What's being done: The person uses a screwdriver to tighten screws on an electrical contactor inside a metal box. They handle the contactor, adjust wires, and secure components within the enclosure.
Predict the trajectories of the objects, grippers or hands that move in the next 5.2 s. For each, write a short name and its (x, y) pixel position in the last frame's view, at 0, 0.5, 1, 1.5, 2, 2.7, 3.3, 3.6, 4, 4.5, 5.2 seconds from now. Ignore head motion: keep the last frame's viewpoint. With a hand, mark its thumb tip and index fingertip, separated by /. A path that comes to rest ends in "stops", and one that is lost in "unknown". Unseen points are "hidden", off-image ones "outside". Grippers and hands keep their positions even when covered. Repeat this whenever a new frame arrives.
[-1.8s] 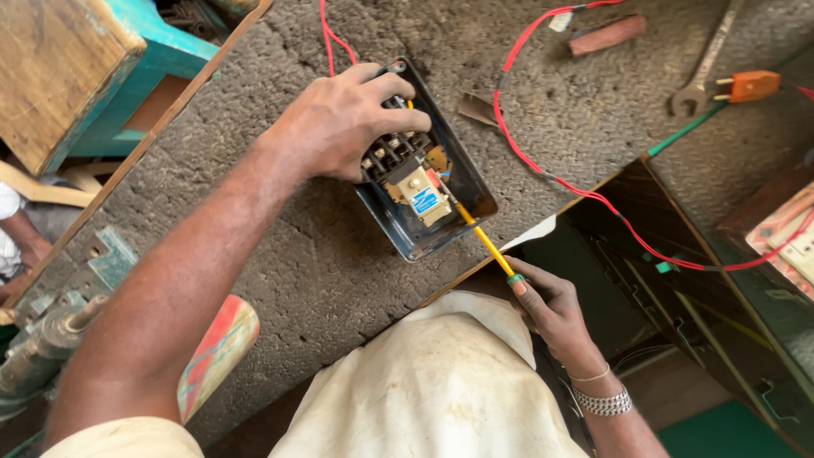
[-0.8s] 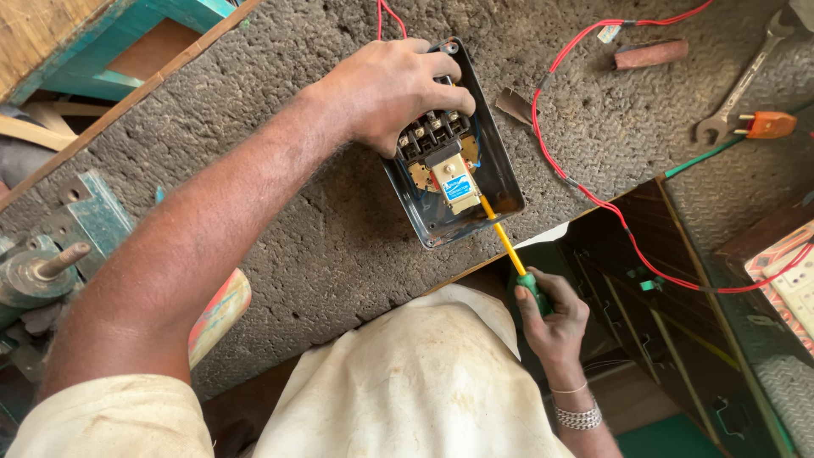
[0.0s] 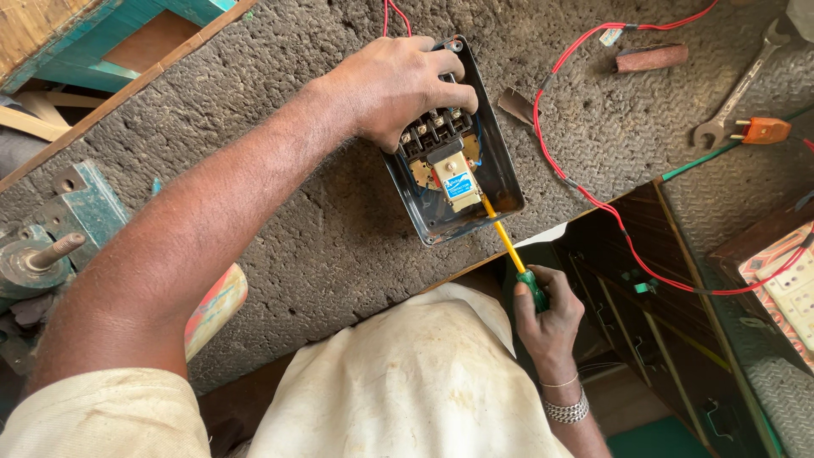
yellow screwdriver with green handle: (506, 242) (505, 248) (500, 332) (439, 306) (406, 305) (394, 311) (398, 305) (403, 303) (424, 286) (424, 284) (419, 293)
left hand: (395, 145)/(472, 102) (397, 143)/(473, 100) (397, 139)/(480, 98) (395, 141)/(483, 97) (399, 142)/(489, 97) (402, 140)/(492, 93) stops
right hand: (522, 279)/(534, 271) (522, 285)/(539, 280) (534, 366)/(548, 360) (494, 324)/(513, 315) (482, 308)/(499, 299) (480, 309)/(492, 302) (480, 314)/(498, 297) (493, 311)/(494, 289) (489, 301)/(495, 282) stops

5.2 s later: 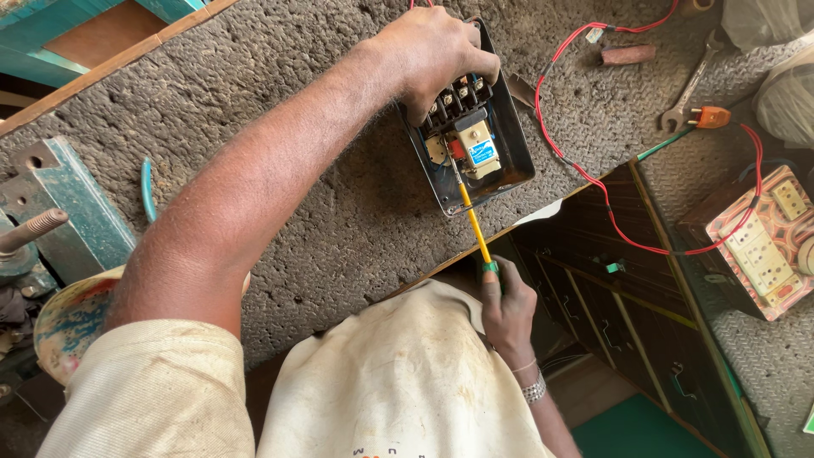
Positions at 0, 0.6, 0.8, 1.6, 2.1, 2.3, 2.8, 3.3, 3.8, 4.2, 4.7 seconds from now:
yellow screwdriver with green handle: (478, 234) (477, 231) (479, 228) (508, 205) (500, 203) (499, 206) (496, 209) (494, 181) stops
left hand: (405, 125)/(488, 75) (403, 122)/(483, 76) (403, 122)/(482, 75) (411, 126)/(473, 81) (405, 128)/(472, 82) (406, 127)/(474, 80) (400, 126)/(476, 82) (402, 126)/(477, 80) stops
right hand: (487, 269)/(491, 255) (486, 273)/(497, 256) (484, 272)/(495, 254) (482, 272)/(490, 256) (478, 273)/(490, 257) (478, 274)/(490, 258) (478, 278)/(495, 252) (504, 267)/(524, 247) (450, 195)/(476, 138) (438, 191)/(470, 127) (439, 191)/(469, 126)

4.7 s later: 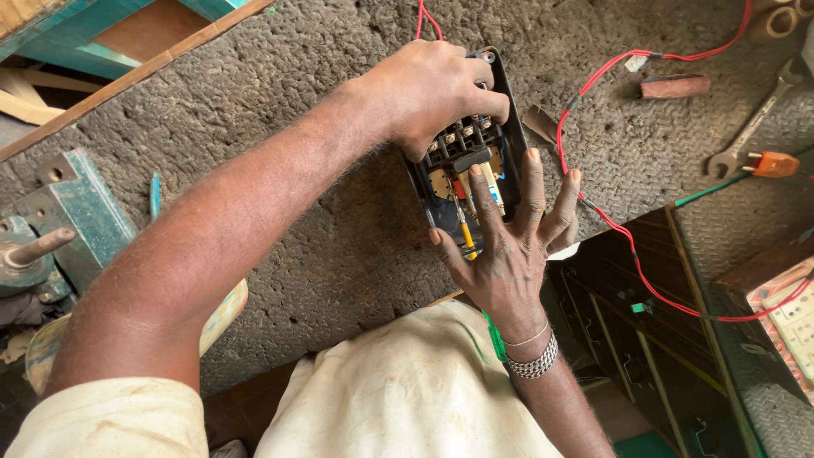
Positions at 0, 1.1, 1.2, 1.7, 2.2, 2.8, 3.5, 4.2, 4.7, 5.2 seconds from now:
yellow screwdriver with green handle: (469, 244) (473, 280) (474, 281) (510, 342) (528, 324) (522, 274) (529, 259) stops
left hand: (426, 156)/(502, 113) (411, 159)/(498, 118) (411, 159)/(498, 117) (410, 152)/(495, 114) (410, 153)/(491, 113) (413, 144)/(486, 115) (417, 153)/(480, 118) stops
right hand: (435, 234)/(472, 171) (472, 341)/(516, 317) (475, 334)/(513, 308) (517, 384)/(530, 367) (525, 365)/(538, 348) (520, 322)/(535, 304) (521, 304)/(534, 284) (523, 303)/(536, 279) stops

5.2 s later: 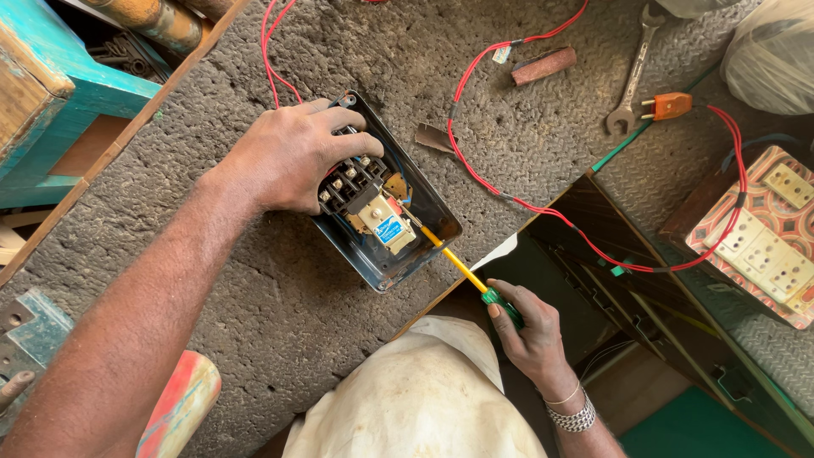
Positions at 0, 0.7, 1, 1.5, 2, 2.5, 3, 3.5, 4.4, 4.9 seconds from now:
yellow screwdriver with green handle: (460, 267) (456, 261) (459, 264) (460, 262) (464, 264) (496, 334) (448, 301) (427, 290) stops
left hand: (334, 197)/(375, 150) (327, 201)/(377, 152) (323, 200)/(376, 151) (323, 201)/(376, 152) (326, 202)/(378, 151) (328, 201)/(384, 149) (326, 203)/(389, 150) (327, 203)/(391, 146) stops
right hand: (487, 305)/(490, 281) (486, 302)/(500, 289) (487, 302)/(494, 290) (486, 300)/(497, 291) (500, 293)/(494, 292) (521, 374)/(528, 361) (469, 348)/(477, 324) (445, 340)/(448, 318) (447, 337)/(447, 315) (447, 333)/(455, 309)

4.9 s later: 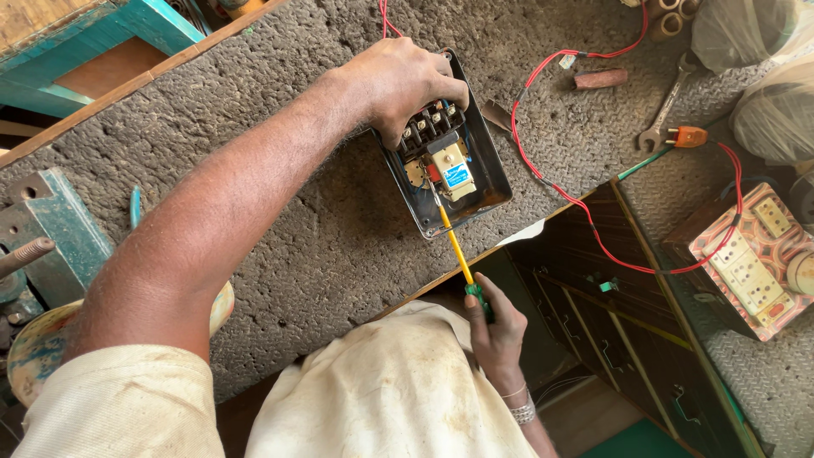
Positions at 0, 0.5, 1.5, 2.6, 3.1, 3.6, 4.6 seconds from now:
yellow screwdriver with green handle: (458, 252) (460, 251) (458, 255) (500, 269) (482, 227) (480, 229) (479, 233)
right hand: (467, 295)/(478, 274) (476, 300)/(471, 277) (469, 299)/(473, 275) (513, 315)/(518, 294) (502, 274)/(504, 255) (504, 272)/(502, 254) (500, 284)/(495, 259)

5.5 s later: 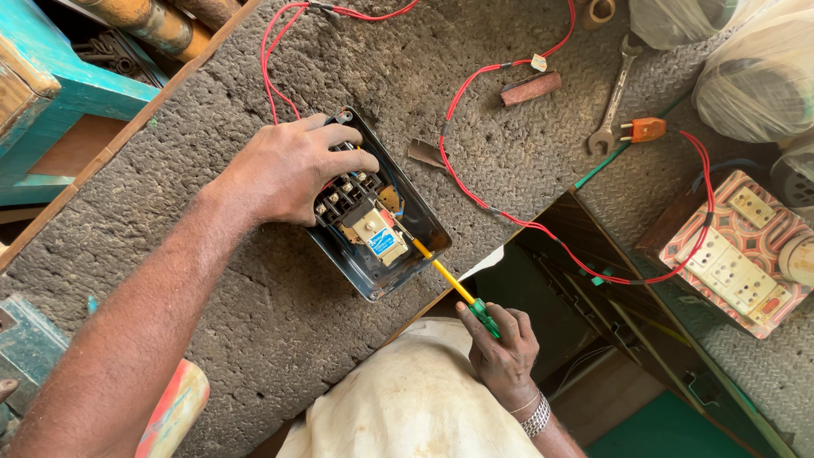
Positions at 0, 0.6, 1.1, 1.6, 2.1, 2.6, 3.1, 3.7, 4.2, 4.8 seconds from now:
right hand: (480, 326)/(458, 306) (480, 321)/(459, 300) (469, 318)/(464, 297) (470, 318)/(464, 297) (471, 320)/(471, 294) (468, 318)/(467, 293) stops

